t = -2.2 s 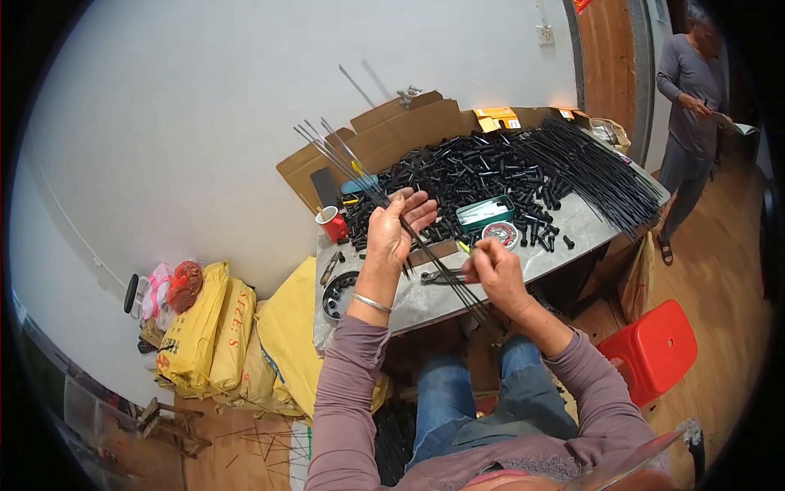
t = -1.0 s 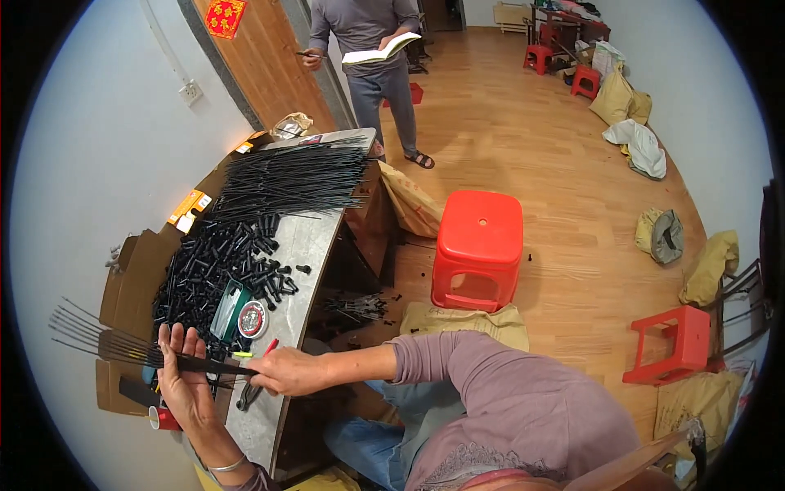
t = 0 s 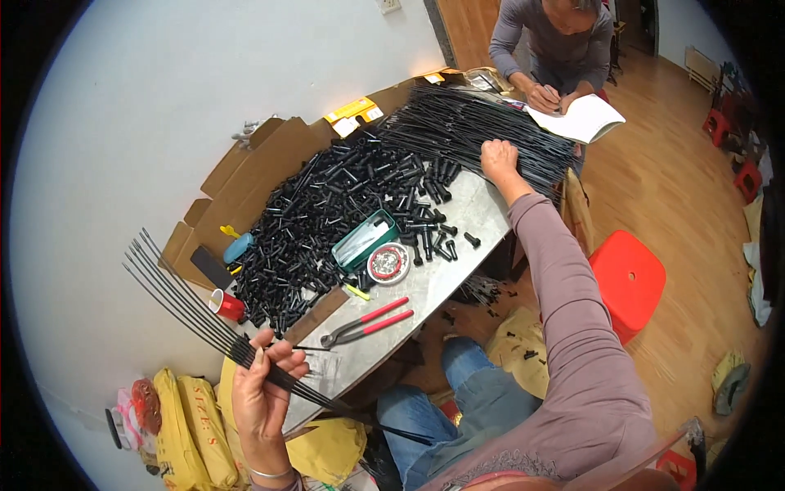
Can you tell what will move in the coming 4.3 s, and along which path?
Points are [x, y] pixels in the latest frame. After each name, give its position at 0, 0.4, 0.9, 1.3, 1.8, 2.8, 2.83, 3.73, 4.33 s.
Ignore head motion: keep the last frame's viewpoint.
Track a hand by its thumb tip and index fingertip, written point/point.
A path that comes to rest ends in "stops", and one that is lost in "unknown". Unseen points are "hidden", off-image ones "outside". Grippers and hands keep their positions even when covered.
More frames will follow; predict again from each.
bundle of black umbrella ribs: [260, 365] [269, 345] [275, 330] [288, 354] [277, 365] [326, 358] [326, 356] [305, 368] [308, 366]
left hand: [255, 354]/[266, 333] [269, 337]/[279, 317] [280, 318]/[298, 303] [279, 334]/[290, 318] [275, 354]/[282, 331] [357, 362]/[367, 349] [358, 362]/[367, 349] [274, 345]/[274, 323] [295, 349]/[300, 338]
right hand: [483, 152]/[485, 150] [473, 148]/[480, 147] [357, 297]/[356, 289] [350, 327]/[349, 321] [382, 308]/[365, 287] [275, 319]/[270, 327] [274, 324]/[270, 333] [307, 366]/[308, 372] [354, 240]/[357, 236]

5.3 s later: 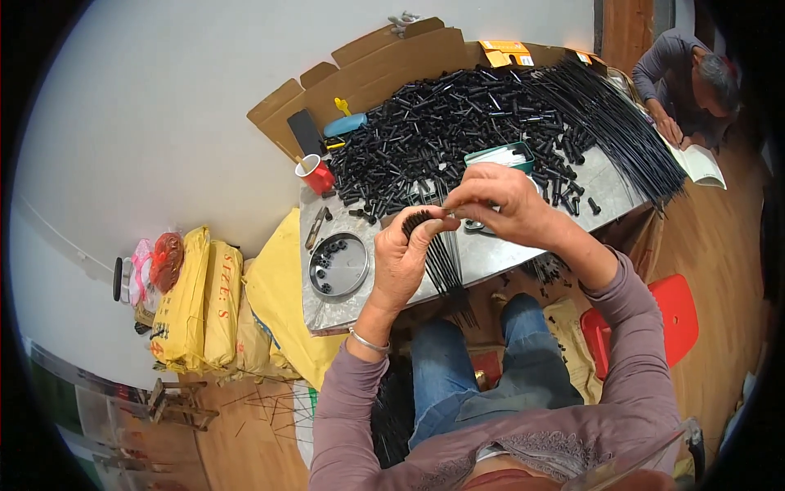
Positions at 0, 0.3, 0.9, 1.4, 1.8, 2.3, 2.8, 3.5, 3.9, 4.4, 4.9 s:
bundle of black umbrella ribs: [437, 255] [440, 255] [439, 257] [444, 259] [446, 260] [443, 264] [443, 267] [447, 265] [453, 262] [465, 265] [459, 273]
left hand: [435, 220]/[442, 213] [439, 221]/[444, 213] [438, 222]/[445, 216] [448, 225]/[450, 217] [451, 227]/[455, 217] [456, 240]/[451, 212] [459, 249]/[452, 218] [460, 241]/[453, 217] [475, 288]/[470, 248] [484, 284]/[457, 233] [481, 296]/[452, 238]
right hand: [461, 210]/[460, 201] [461, 216]/[459, 209] [458, 219]/[458, 210] [465, 215]/[461, 208] [460, 209]/[461, 204] [454, 220]/[456, 210] [454, 223]/[460, 209] [426, 240]/[427, 210] [409, 219]/[422, 208] [436, 192]/[437, 191] [506, 159]/[508, 157]

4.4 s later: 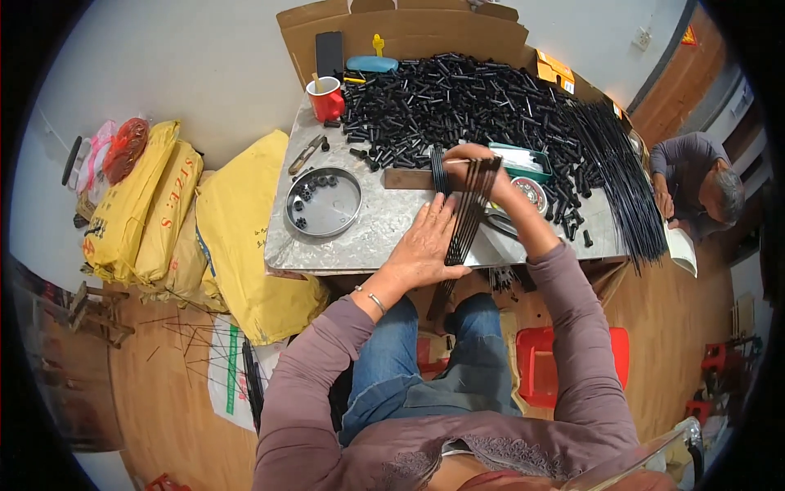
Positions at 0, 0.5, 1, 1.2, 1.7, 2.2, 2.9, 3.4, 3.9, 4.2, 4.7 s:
left hand: [467, 271]/[457, 211] [461, 282]/[451, 214] stops
right hand: [449, 163]/[448, 162] [519, 160]/[521, 159] [495, 140]/[497, 135] [452, 166]/[454, 163] stops

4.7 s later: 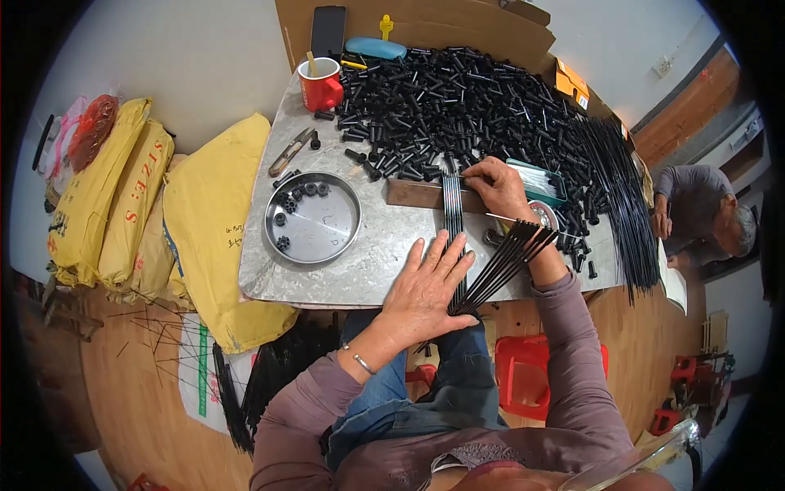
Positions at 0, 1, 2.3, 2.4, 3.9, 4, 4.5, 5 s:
bundle of black umbrella ribs: [461, 292] [462, 292] [443, 291] [442, 290] [445, 289] [448, 290] [454, 289] [457, 289]
thin silver wire: [457, 176] [455, 175] [437, 180] [437, 180] [437, 183] [441, 183] stops
left hand: [474, 321]/[467, 255] [473, 322]/[468, 254] [453, 330]/[462, 262] [453, 330]/[461, 262] [457, 333]/[462, 265] [459, 334]/[464, 265] stops
right hand: [471, 181]/[468, 174] [474, 182]/[466, 174] [468, 183]/[465, 180] [467, 184]/[463, 181] [475, 190]/[475, 193] [476, 191]/[475, 193] [476, 188]/[463, 180] [474, 192]/[459, 179]

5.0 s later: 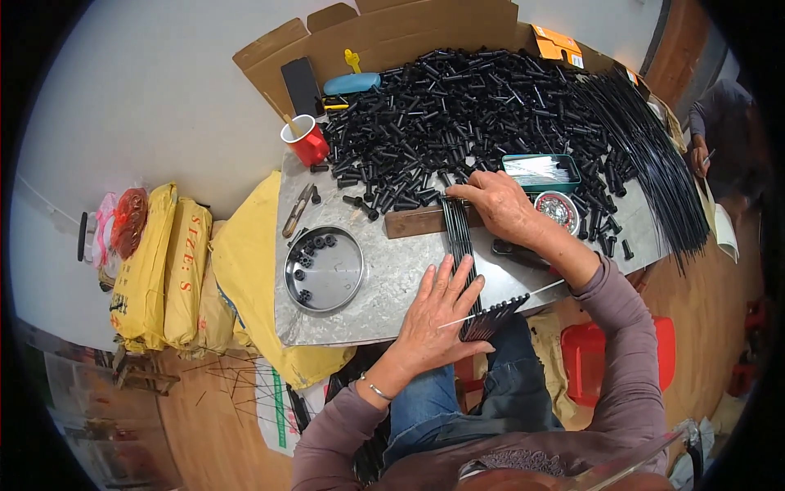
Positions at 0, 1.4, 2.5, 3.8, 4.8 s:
bundle of black umbrella ribs: [473, 307] [474, 311] hidden [477, 322] [476, 324]
right hand: [474, 202]/[456, 194] [479, 195]/[464, 190] [476, 195]/[463, 193] [532, 169]/[535, 167] [478, 198]/[473, 197]

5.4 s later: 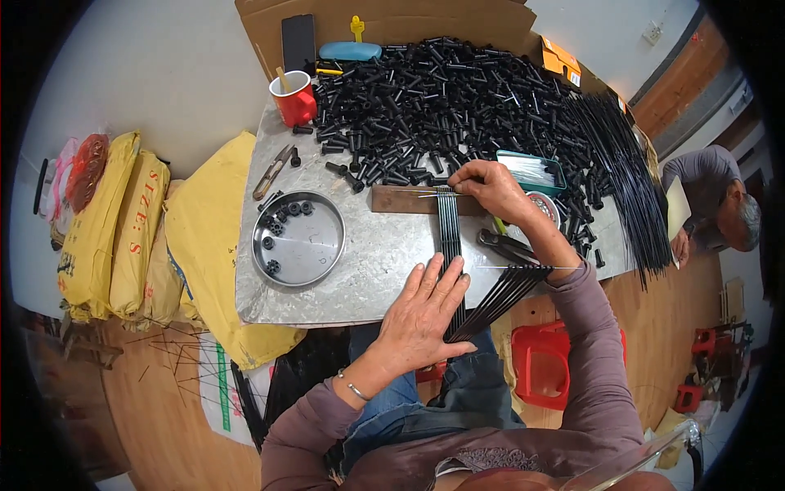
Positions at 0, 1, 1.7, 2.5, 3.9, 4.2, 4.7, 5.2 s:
bundle of black umbrella ribs: [457, 314] [458, 315] [458, 315] [458, 314] [454, 309] [442, 241] [425, 371] [427, 426]
thin silver wire: [443, 195] [443, 194] [443, 194] [443, 194] [427, 194] hidden hidden hidden
left hand: [470, 346]/[466, 278] [472, 349]/[465, 278] [471, 350]/[464, 280] [471, 347]/[464, 277] [466, 343]/[459, 276] [443, 323]/[453, 291] [334, 364]/[335, 366] [423, 430]/[418, 435]
right hand: [460, 187]/[454, 182] [462, 187]/[457, 182] [462, 186]/[460, 181] [465, 184]/[459, 177] [458, 226]/[440, 214] [448, 251]/[433, 228] [438, 397]/[436, 400] [447, 427]/[443, 419]

